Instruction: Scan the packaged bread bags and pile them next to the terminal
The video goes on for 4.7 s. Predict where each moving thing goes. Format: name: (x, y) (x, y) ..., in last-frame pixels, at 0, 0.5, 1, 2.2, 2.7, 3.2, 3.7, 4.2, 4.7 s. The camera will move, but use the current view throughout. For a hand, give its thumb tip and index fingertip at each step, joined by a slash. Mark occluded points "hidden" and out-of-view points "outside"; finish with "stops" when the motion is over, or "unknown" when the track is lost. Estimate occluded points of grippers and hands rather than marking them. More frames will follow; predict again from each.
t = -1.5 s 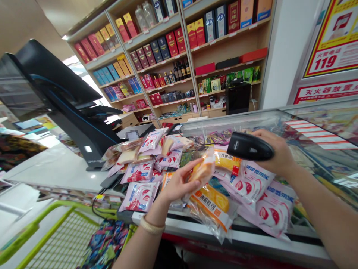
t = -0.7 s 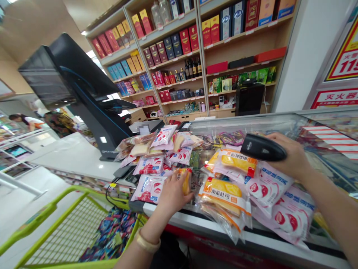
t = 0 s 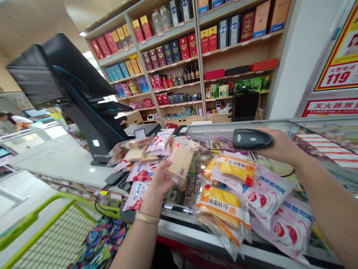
black handheld barcode scanner: (252, 139) (235, 148) (239, 146) (255, 136) (253, 136) (248, 140) (241, 147) (246, 142) (250, 142)
orange-labelled toast bag: (181, 161) (198, 148) (197, 148) (222, 197) stops
pink bread bag with red print: (160, 140) (160, 140) (160, 140) (163, 139) (169, 130) (201, 146) (202, 151) (207, 151) (208, 157)
left hand: (173, 162)/(180, 153) (191, 147)/(197, 142) (191, 147)/(196, 142) (165, 146)/(161, 139) (158, 139)/(165, 132) (188, 145)/(193, 146) (191, 146)/(195, 152) (204, 153)/(207, 151) (192, 165)/(190, 150)
right hand: (248, 148)/(250, 140) (236, 155)/(238, 152) (238, 153)/(243, 151) (249, 144)/(253, 135) (248, 145)/(251, 139) (249, 146)/(246, 142) (243, 152)/(242, 148) (248, 148)/(246, 144) (250, 149)/(250, 144)

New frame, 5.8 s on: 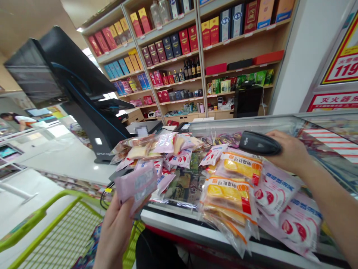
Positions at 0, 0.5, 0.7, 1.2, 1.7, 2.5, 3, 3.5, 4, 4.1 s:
black handheld barcode scanner: (260, 144) (264, 143) (262, 144) (257, 150) (256, 150) (270, 135) (270, 137) stops
pink bread bag with red print: (137, 185) (196, 137) (201, 141) (202, 144) (203, 145) (237, 169) (233, 171) stops
pink bread bag with red print: (164, 143) (164, 143) (164, 143) (164, 143) (164, 143) (164, 143) (166, 142) (162, 135) (182, 132) (184, 137)
left hand: (135, 193)/(131, 177) (187, 139)/(188, 137) (195, 140)/(194, 140) (197, 143)/(196, 144) (198, 143)/(196, 144) (229, 197)/(233, 165) (175, 153)/(170, 139) (161, 140)/(162, 137) (176, 141)/(178, 134) (187, 146)/(188, 139)
right hand: (260, 149)/(259, 144) (261, 148)/(260, 142) (262, 149)/(260, 144) (258, 154)/(258, 150) (257, 155)/(255, 150) (269, 142)/(271, 138) stops

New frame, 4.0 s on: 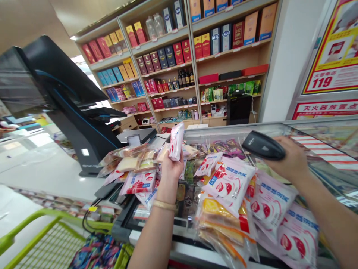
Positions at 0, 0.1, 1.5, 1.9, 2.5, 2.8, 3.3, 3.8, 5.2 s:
black handheld barcode scanner: (263, 146) (263, 147) (250, 166) (272, 143) (266, 146) (266, 146) (265, 147) (265, 145) (232, 139)
pink bread bag with red print: (176, 142) (178, 147) (200, 158) (208, 163) (238, 177) stops
orange-labelled toast bag: (164, 154) (164, 154) (164, 154) (164, 154) (164, 154) (170, 153) (174, 153) (175, 147) (195, 150)
left hand: (170, 151)/(172, 143) (182, 156)/(183, 149) (201, 159)/(199, 163) (201, 155)/(203, 154) (209, 163)/(211, 152) (177, 157)/(164, 148) (175, 161)/(166, 151) (168, 150)/(172, 146) (192, 154)/(182, 151)
right hand: (262, 154)/(265, 148) (261, 153)/(264, 149) (244, 172)/(240, 162) (262, 152)/(267, 143) (261, 152)/(266, 146) (261, 153)/(267, 146) (260, 152)/(265, 145) (261, 152)/(265, 146) (233, 148)/(236, 143)

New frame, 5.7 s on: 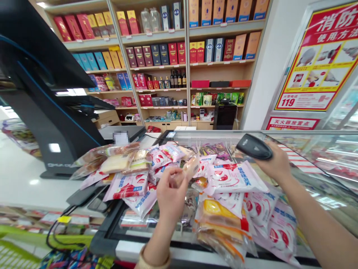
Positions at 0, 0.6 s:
black handheld barcode scanner: (254, 147) (264, 157)
orange-labelled toast bag: (189, 167) (178, 215)
left hand: (185, 177)/(182, 174) (149, 192)/(145, 180)
right hand: (252, 153)/(255, 148) (258, 162)/(265, 157)

